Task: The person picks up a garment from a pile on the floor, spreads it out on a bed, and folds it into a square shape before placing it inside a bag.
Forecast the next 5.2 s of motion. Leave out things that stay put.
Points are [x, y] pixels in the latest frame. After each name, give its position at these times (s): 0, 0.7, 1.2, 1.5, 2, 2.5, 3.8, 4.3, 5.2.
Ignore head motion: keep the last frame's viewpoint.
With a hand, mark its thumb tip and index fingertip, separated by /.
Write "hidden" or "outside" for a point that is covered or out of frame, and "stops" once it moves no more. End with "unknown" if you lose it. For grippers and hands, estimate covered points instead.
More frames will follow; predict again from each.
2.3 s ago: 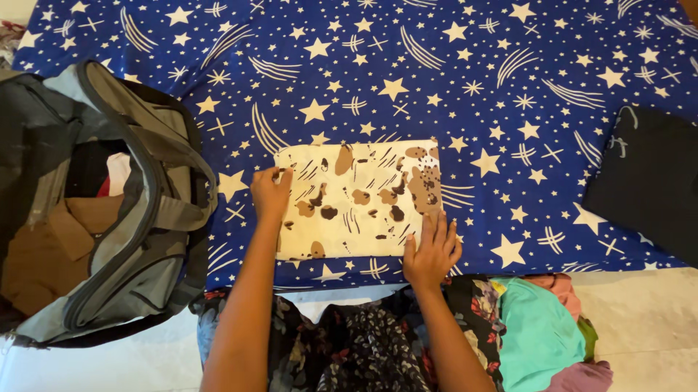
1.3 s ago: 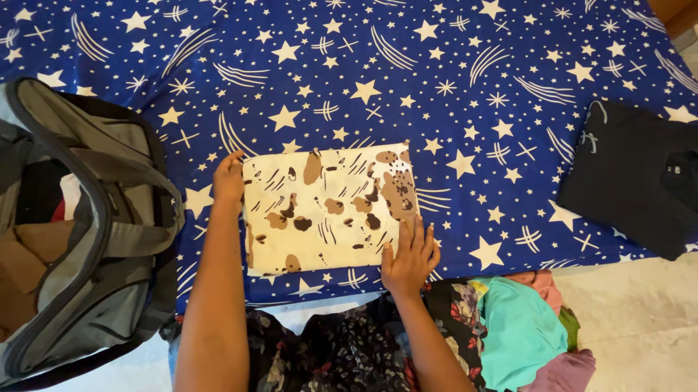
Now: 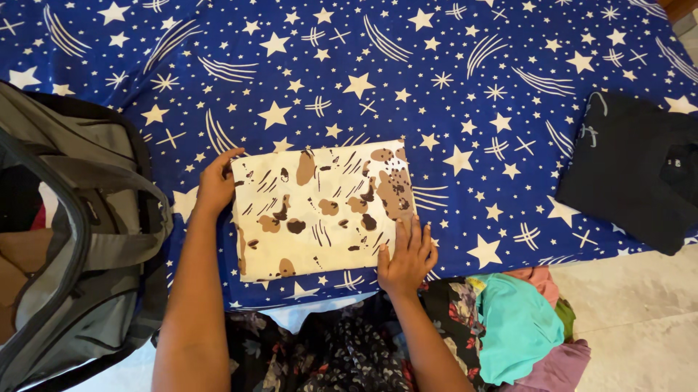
left hand: [239, 172]/[241, 154] [227, 167]/[224, 162] [238, 190]/[233, 190] [246, 218]/[233, 211] [240, 260]/[242, 260] [251, 267]/[245, 267] [246, 269]/[242, 272] [256, 274]/[248, 273] [250, 272]/[243, 273]
right hand: [383, 244]/[402, 221] [385, 244]/[402, 222] [386, 244]/[403, 221] [386, 244]/[402, 222] [387, 244]/[403, 222] [388, 244]/[404, 223] [420, 237]/[424, 233] [434, 242]/[431, 239] [430, 245]/[428, 244]

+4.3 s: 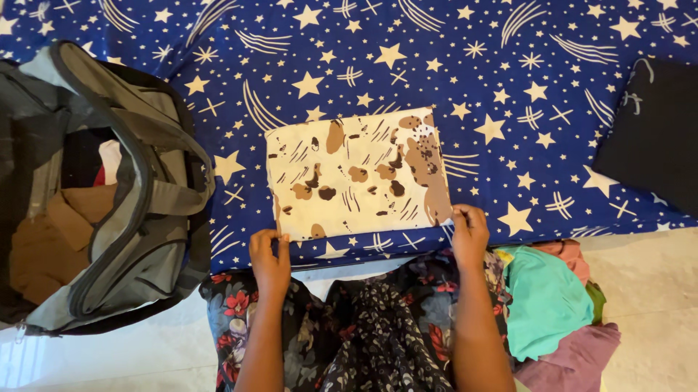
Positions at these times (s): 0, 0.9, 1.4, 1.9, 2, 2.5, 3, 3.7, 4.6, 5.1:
left hand: [285, 236]/[277, 235] [280, 234]/[273, 235] [292, 236]/[279, 216] [309, 238]/[293, 213] [315, 238]/[298, 213] [353, 252]/[350, 223] [323, 236]/[308, 211] [313, 233]/[287, 212] [439, 217]/[431, 184] [447, 183]/[431, 152]
right hand: [459, 211]/[456, 209] [455, 213]/[453, 214] [443, 215]/[448, 211] [446, 210]/[450, 209] [444, 209]/[454, 203] [360, 237]/[367, 211] [404, 210]/[425, 187] [406, 210]/[426, 187] stops

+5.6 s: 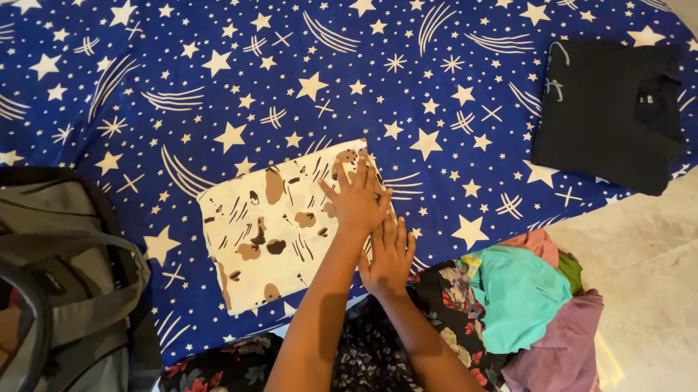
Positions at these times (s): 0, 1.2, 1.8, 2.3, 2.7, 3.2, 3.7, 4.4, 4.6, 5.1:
cream garment with brown patches: [296, 225] [296, 225] [296, 225] [296, 225] [296, 225] [296, 225] [296, 225] [307, 222] [309, 222] [326, 274]
left hand: [388, 190]/[368, 164] [369, 165]/[354, 146] [293, 281]/[262, 255] [280, 283]/[240, 268] [263, 271]/[228, 255] [265, 283]/[222, 268] [280, 232]/[256, 210] [305, 207]/[292, 166] [307, 207]/[289, 173] [281, 249]/[254, 215]
right hand: [358, 247]/[377, 218] [357, 247]/[374, 216] [358, 250]/[375, 218] [360, 250]/[378, 220] [361, 250]/[378, 220] [366, 264]/[407, 245] [319, 314]/[333, 270] [315, 312]/[311, 271] [319, 311]/[315, 270] [391, 290]/[387, 265]

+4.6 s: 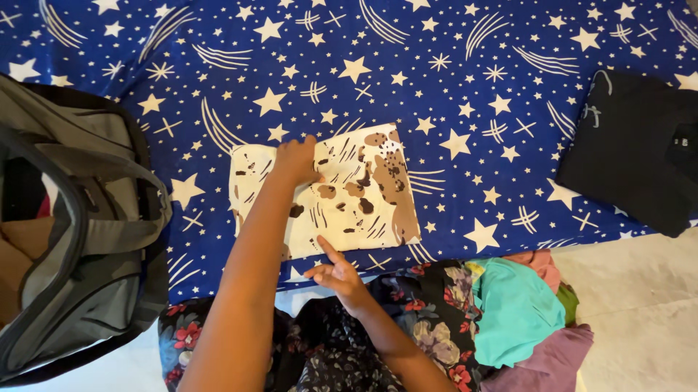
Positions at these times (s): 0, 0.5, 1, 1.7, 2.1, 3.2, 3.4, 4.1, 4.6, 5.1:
cream garment with brown patches: [324, 192] [334, 236] [330, 199] [314, 207] [321, 225] [328, 243] [329, 252] [326, 243] stops
left hand: [322, 182]/[311, 147] [294, 208]/[273, 174] [276, 166]/[234, 134] [283, 253]/[248, 233] [283, 259]/[248, 237] [302, 299]/[310, 275] [306, 302]/[313, 275] [276, 255]/[277, 250] [287, 237]/[268, 224] [305, 256]/[309, 247]
right hand: [317, 277]/[319, 240] [390, 268]/[390, 245] [407, 195]/[409, 186] [377, 244]/[378, 231] [383, 244]/[392, 235] [386, 259]/[387, 257] [387, 259]/[391, 260] [390, 238]/[396, 245] [386, 227]/[402, 219] [391, 230]/[393, 223]

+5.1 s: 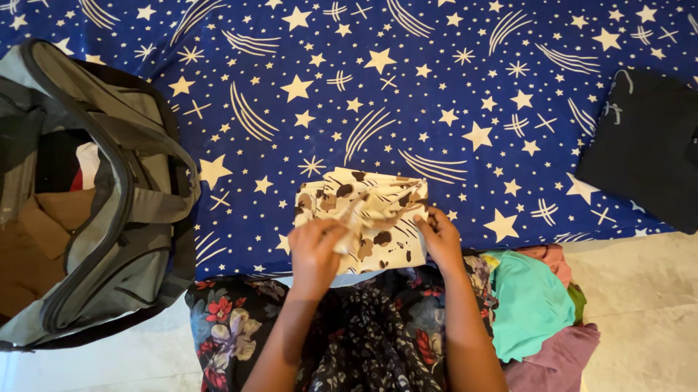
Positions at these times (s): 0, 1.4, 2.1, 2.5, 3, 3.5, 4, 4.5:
cream garment with brown patches: [361, 221] [362, 219] [364, 258] [353, 255] [318, 119] [309, 198] [311, 199] [317, 200]
left hand: [338, 238]/[343, 228] [360, 194]/[347, 174] [328, 323]/[322, 320] [327, 302]/[332, 278] [297, 168]/[316, 122] [359, 281]/[365, 254] [363, 287]/[370, 260] [317, 270]/[309, 220]
right hand: [417, 218]/[418, 212] [417, 218]/[420, 208] [417, 292]/[414, 262] [414, 279]/[404, 269] [474, 133]/[446, 121] [388, 242]/[394, 230] [383, 252]/[371, 253] [382, 246]/[404, 212]

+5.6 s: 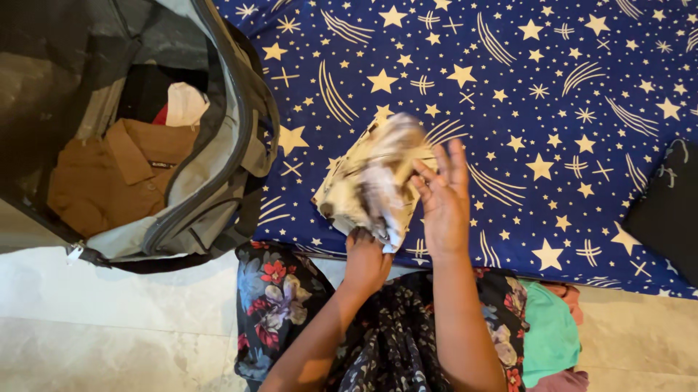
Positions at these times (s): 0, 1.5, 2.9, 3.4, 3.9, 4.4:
left hand: [390, 251]/[388, 231] [389, 224]/[368, 207] [358, 226]/[347, 217] [351, 230]/[341, 218] stops
right hand: [437, 182]/[456, 146] [421, 159]/[429, 154] [437, 168]/[428, 148] [440, 185]/[428, 158] [430, 178]/[426, 165] [434, 180]/[430, 172]

